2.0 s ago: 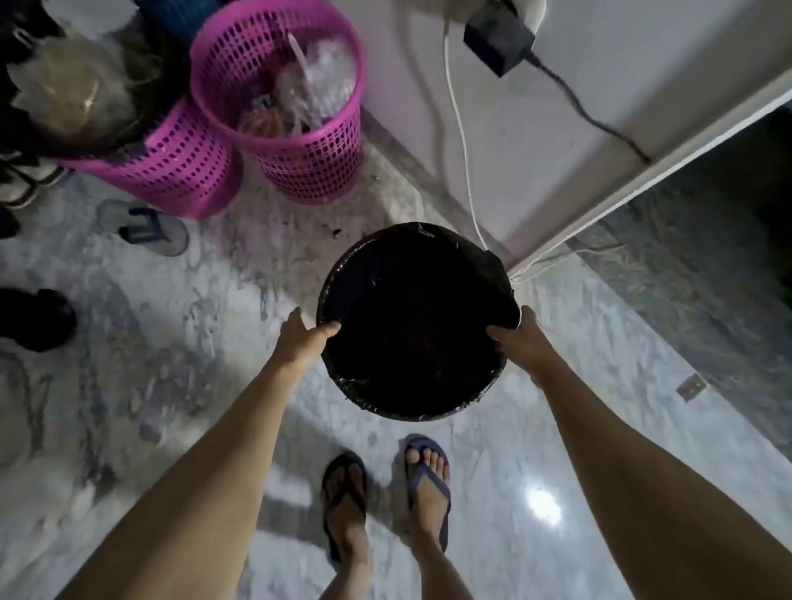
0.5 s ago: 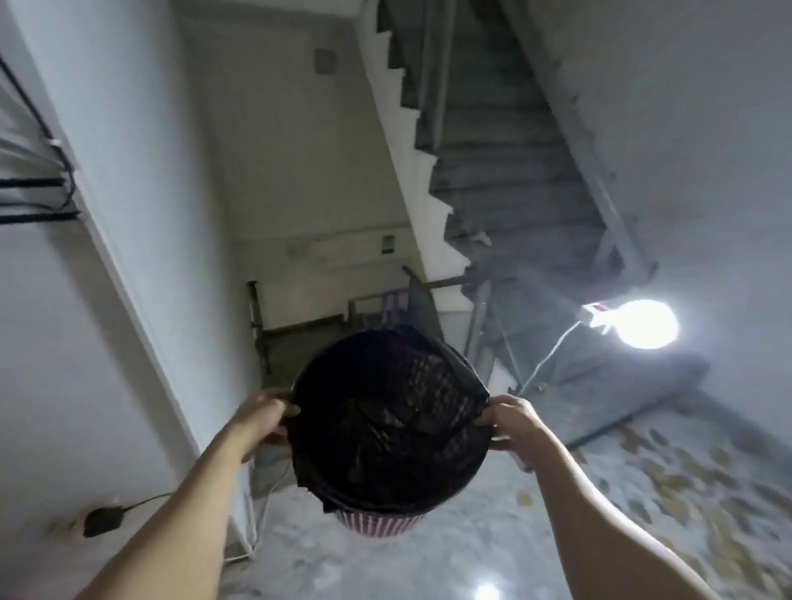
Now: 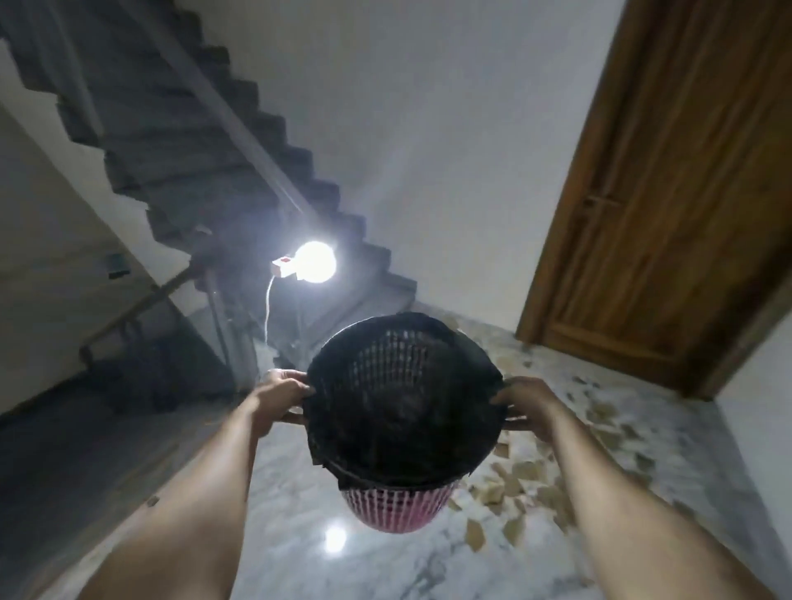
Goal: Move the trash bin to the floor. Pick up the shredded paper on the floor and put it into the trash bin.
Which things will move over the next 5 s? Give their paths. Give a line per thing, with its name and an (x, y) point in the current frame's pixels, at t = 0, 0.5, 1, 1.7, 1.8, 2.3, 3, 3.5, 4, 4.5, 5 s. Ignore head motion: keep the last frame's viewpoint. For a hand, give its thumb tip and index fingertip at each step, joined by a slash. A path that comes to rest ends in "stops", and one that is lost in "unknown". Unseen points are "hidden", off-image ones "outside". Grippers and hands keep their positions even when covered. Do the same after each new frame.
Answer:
pink trash bin with black liner: (403, 414) (660, 479) outside outside outside outside outside stops
bunch of brown cardboard scraps: hidden hidden (575, 505) (575, 505) (575, 505) (575, 505) (575, 505) (575, 505) (568, 508) (573, 515) (575, 525)
bunch of cardboard scraps with a pale strip: hidden hidden hidden (656, 536) (656, 536) (656, 536) (656, 536) (656, 536) (650, 540) (622, 546) (631, 564)
left hand: (309, 396)/(322, 390) (609, 397)/(616, 397) (766, 448)/(772, 449) (742, 556)/(760, 557) (738, 565)/(757, 567) (740, 583)/(744, 584) (716, 546)/(707, 535) (606, 497)/(595, 480) (569, 508)/(559, 493) (577, 506)/(568, 495) (580, 532)/(572, 514)
right hand: (497, 406)/(492, 394) outside outside outside outside outside outside (656, 524)/(662, 524) (637, 535)/(643, 527) (616, 542)/(632, 541) (623, 551)/(639, 556)

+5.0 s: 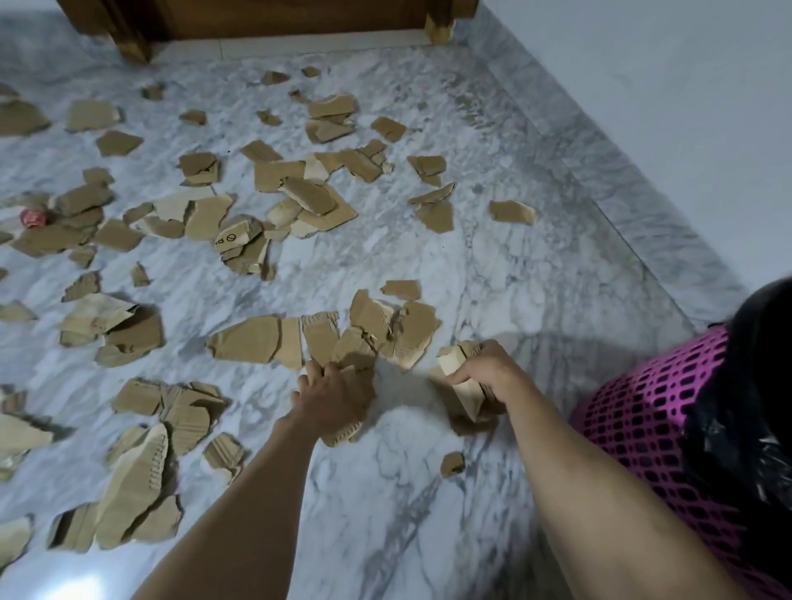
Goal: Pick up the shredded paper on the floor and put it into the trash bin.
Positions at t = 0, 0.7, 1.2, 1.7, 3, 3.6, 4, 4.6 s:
bunch of brown cardboard scraps: (344, 402) (317, 442) (258, 523) (192, 568) (134, 493) (131, 489) (199, 395) (269, 365)
bunch of cardboard scraps with a pale strip: (468, 386) (467, 409) (444, 487) (365, 491) (186, 422) (203, 431) (294, 353) (352, 369)
left hand: (360, 406)/(334, 371) (336, 443)/(297, 432) (261, 532)/(233, 527) (198, 546)/(192, 565) (137, 500)/(116, 483) (142, 500)/(130, 467) (221, 408)/(192, 372) (279, 394)/(255, 335)
right hand: (449, 382)/(473, 356) (448, 401)/(476, 377) (421, 492)/(468, 449) (343, 500)/(356, 479) (166, 441)/(181, 374) (190, 451)/(199, 396) (269, 362)/(291, 325) (345, 376)/(351, 329)

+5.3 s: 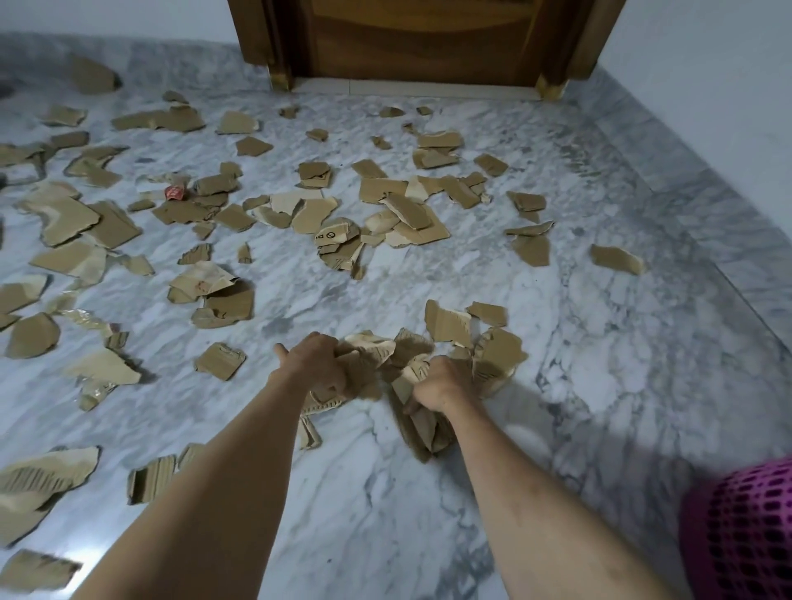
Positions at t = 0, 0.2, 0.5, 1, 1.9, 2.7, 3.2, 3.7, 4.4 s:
bunch of brown cardboard scraps: (346, 371) (351, 361) (407, 374) (413, 370) (390, 373) (360, 380) (245, 447) (237, 474) (169, 495)
bunch of cardboard scraps with a pale strip: (423, 403) (440, 397) (499, 374) (485, 380) (453, 342) (477, 342) (460, 358) (400, 381) (297, 457)
left hand: (345, 391)/(335, 368) (373, 376)/(355, 359) (422, 388)/(408, 346) (423, 383)/(409, 338) (407, 388)/(379, 345) (375, 395)/(344, 362) (261, 416)/(218, 433) (243, 445)/(208, 466) (185, 469)/(143, 487)
right hand: (410, 405)/(430, 373) (415, 395)/(437, 363) (476, 367)/(521, 326) (469, 376)/(507, 337) (431, 344)/(463, 296) (462, 345)/(487, 306) (441, 361)/(469, 326) (381, 387)/(405, 346) (280, 481)/(294, 415)

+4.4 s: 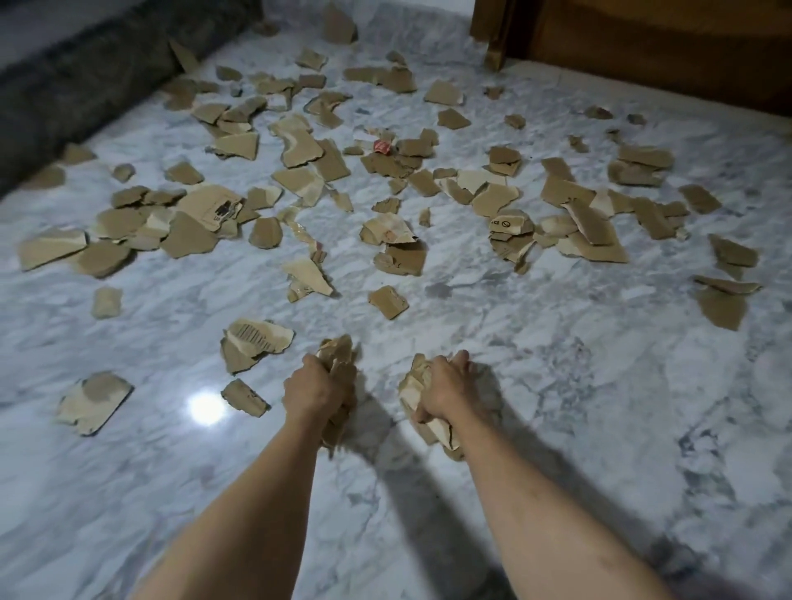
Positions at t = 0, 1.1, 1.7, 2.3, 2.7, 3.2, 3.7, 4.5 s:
bunch of brown cardboard scraps: (335, 387) (248, 391) (226, 380) (116, 404) (155, 380) (293, 296) (316, 285) (319, 292)
bunch of cardboard scraps with a pale strip: (431, 403) (384, 397) (338, 380) (249, 359) (263, 358) (384, 318) (381, 320) (368, 352)
left hand: (352, 373)/(319, 374) (254, 384)/(234, 390) (232, 373)/(203, 371) (132, 388)/(74, 397) (175, 372)/(131, 370) (319, 287)/(298, 280) (321, 273)/(301, 270) (333, 278)/(304, 275)
right hand: (414, 415)/(436, 369) (373, 397)/(388, 365) (319, 387)/(336, 340) (235, 373)/(254, 315) (236, 362)/(272, 319) (361, 322)/(391, 273) (365, 321)/(384, 289) (372, 342)/(372, 333)

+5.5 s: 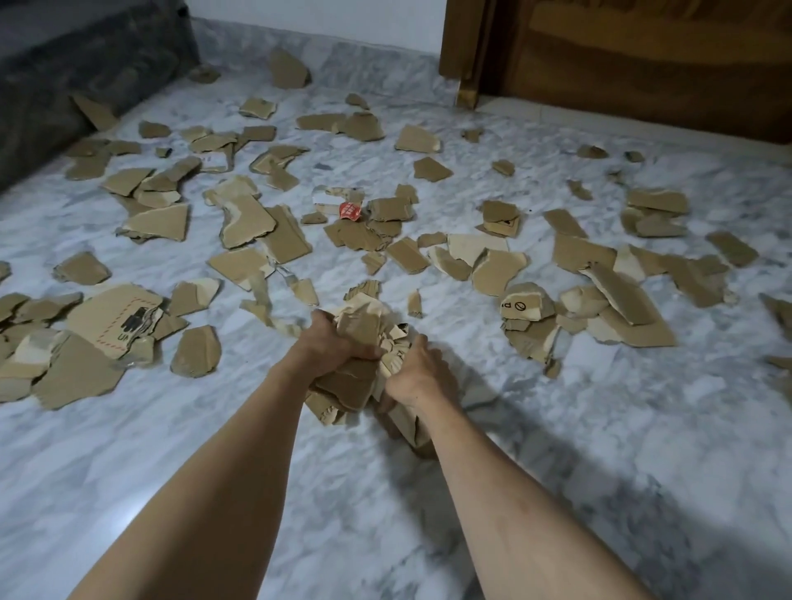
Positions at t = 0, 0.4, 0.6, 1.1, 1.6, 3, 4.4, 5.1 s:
bunch of brown cardboard scraps: (346, 361) (353, 361) (385, 351) (418, 347) (430, 380) (560, 369) (686, 343) (688, 327)
bunch of cardboard scraps with a pale strip: (406, 386) (508, 353) (538, 334) (527, 338) (530, 366) (616, 317) outside outside
left hand: (382, 350)/(333, 324) (380, 364)/(358, 337) (407, 359)/(396, 333) (442, 357)/(429, 322) (465, 386)/(449, 358) (565, 369)/(537, 343) (759, 340)/(665, 297) (729, 325)/(687, 299)
right hand: (398, 387)/(416, 342) (485, 371)/(499, 318) (517, 342)/(545, 269) (510, 354)/(535, 290) (518, 375)/(535, 334) (595, 312)/(641, 283) outside (773, 366)/outside

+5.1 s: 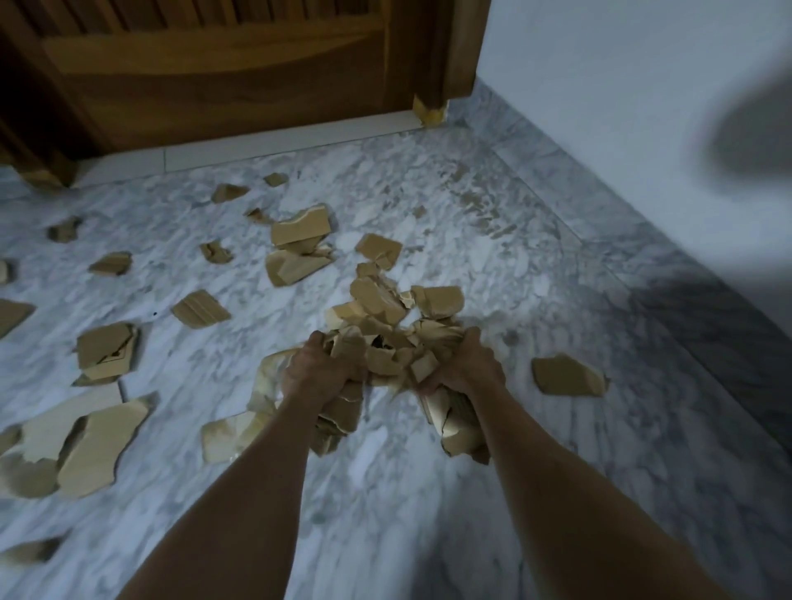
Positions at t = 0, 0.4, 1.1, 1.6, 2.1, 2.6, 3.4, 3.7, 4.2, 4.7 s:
bunch of brown cardboard scraps: (339, 386) (354, 383) (390, 385) (346, 374) (344, 373) (244, 437) (248, 431) (293, 384) (299, 388) (338, 390)
bunch of cardboard scraps with a pale strip: (448, 387) (528, 368) (549, 391) (448, 329) (439, 346) (420, 333) (405, 377) (438, 374) (475, 358) (442, 370)
left hand: (367, 368)/(334, 348) (399, 371)/(376, 348) (431, 371)/(409, 337) (366, 347)/(338, 330) (370, 352)/(341, 331) (284, 414)/(240, 380) (281, 407)/(263, 396) (326, 355)/(328, 353) (328, 360)/(325, 348) (372, 381)/(331, 343)
right hand: (416, 387)/(466, 338) (485, 368)/(520, 321) (512, 386)/(536, 347) (417, 329)/(462, 284) (407, 340)/(435, 312) (385, 332)/(427, 292) (376, 386)/(409, 333) (412, 381)/(415, 333) (453, 356)/(458, 318) (411, 375)/(455, 312)

